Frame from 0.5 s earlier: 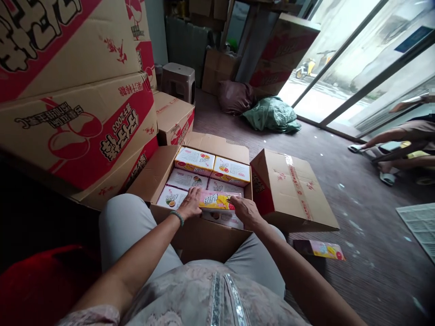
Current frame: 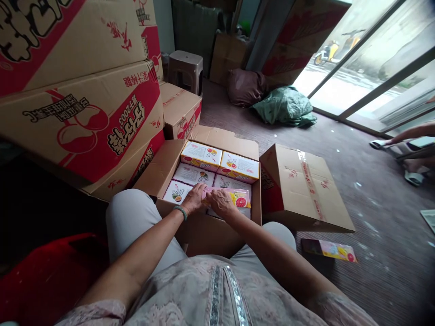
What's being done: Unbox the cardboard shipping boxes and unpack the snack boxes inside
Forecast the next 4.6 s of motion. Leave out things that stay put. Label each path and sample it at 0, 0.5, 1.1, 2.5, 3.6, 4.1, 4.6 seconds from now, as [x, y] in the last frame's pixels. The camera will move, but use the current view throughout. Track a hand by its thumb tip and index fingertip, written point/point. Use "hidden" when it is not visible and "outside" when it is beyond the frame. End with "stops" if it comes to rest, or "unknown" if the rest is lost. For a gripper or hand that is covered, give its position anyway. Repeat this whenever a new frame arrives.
pink and yellow snack box: [228, 199] [226, 199] [251, 189] [323, 272] stops
pink and yellow snack box: [239, 167] [239, 167] [239, 167] [238, 166] [240, 178] [234, 192] [237, 207]
left hand: [208, 204]/[209, 187] [207, 205]/[210, 188] [211, 206]/[208, 187] [211, 209]/[208, 195] [226, 184]/[228, 165] [220, 197]/[222, 183] [216, 211]/[215, 191]
right hand: [211, 198]/[210, 197] [252, 199]/[252, 200] [271, 208]/[277, 195] [236, 158]/[242, 159] [265, 203]/[260, 193] [260, 204]/[255, 199] [218, 200]/[216, 198]

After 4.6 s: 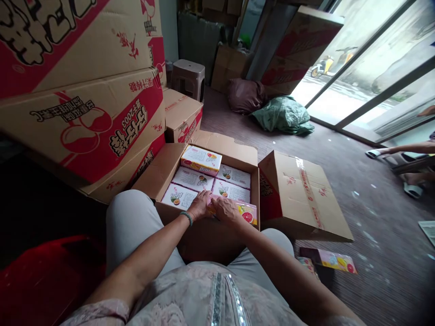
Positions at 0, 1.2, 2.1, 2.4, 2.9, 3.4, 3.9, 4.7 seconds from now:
pink and yellow snack box: [235, 212] [235, 210] [327, 256] stops
pink and yellow snack box: [201, 159] [201, 159] [202, 158] [203, 159] [200, 168] [222, 189] [224, 204] [225, 204]
small pale green box cutter: hidden hidden [325, 280] [294, 248] [287, 245] [288, 242] hidden hidden
left hand: [213, 216]/[213, 195] [215, 210]/[208, 188] [207, 167]/[205, 150] [206, 169]/[207, 148] [193, 173]/[198, 158] [209, 198]/[210, 181] [208, 214]/[209, 188] [206, 210]/[208, 192]
right hand: [216, 204]/[214, 202] [246, 217]/[247, 201] [317, 268]/[325, 269] [289, 240]/[299, 237] [281, 238]/[289, 232] [283, 240]/[285, 233] [220, 204]/[216, 200] [253, 207]/[249, 208]

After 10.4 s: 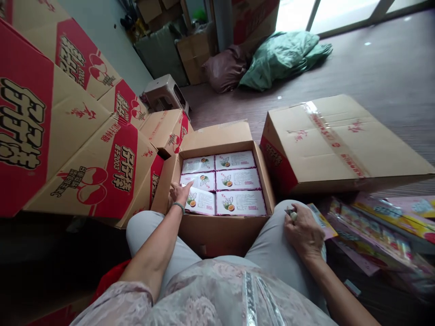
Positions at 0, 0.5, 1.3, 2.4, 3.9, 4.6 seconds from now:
purple and white snack box: [196, 201] [191, 203] [236, 193] [234, 196] [386, 223] [382, 228]
purple and white snack box: [199, 181] [199, 181] [199, 181] [199, 181] [199, 186] [195, 192]
small pale green box cutter: [292, 215] [295, 219] hidden hidden [340, 214] [296, 212]
left hand: [192, 181]/[179, 185] [187, 193]/[173, 188] [216, 212]/[207, 190] [213, 207]/[205, 184] [203, 196]/[199, 175] [194, 204]/[193, 191]
right hand: [291, 213]/[293, 204] [288, 216]/[295, 208] [213, 198]/[214, 200] [241, 201]/[237, 189] [314, 211]/[328, 194] [288, 210]/[292, 198]

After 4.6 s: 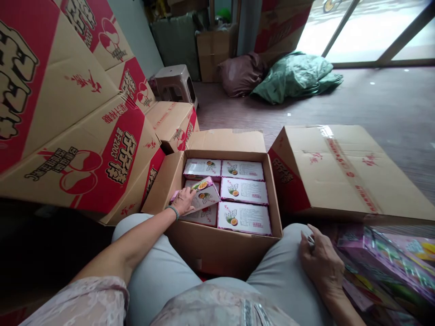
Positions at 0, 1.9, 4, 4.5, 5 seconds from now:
purple and white snack box: [196, 197] [236, 220] [337, 295] [348, 319] [348, 319]
small pale green box cutter: [311, 241] hidden [345, 301] [344, 298] hidden
left hand: [194, 210]/[195, 196] [216, 228]/[214, 206] unknown
right hand: [302, 236]/[308, 224] [225, 215]/[225, 217] [340, 298]/[343, 298] [338, 293]/[339, 285] [376, 278]/[366, 269]

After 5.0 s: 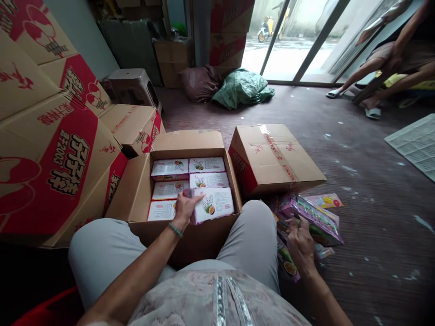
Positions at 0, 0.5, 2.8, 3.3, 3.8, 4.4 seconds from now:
purple and white snack box: [213, 204] [217, 208] [302, 256] [310, 267] stops
purple and white snack box: [209, 180] [209, 180] [209, 180] [209, 181] [209, 183] [209, 209]
small pale green box cutter: hidden hidden [305, 246] [303, 262] [268, 201] hidden
left hand: [203, 197]/[191, 192] [186, 243]/[172, 221] [191, 188]/[183, 192] unknown
right hand: [290, 219]/[288, 217] [183, 226]/[183, 228] [299, 247]/[304, 238] [296, 255]/[298, 246] [267, 202]/[268, 199] [190, 220]/[190, 221]

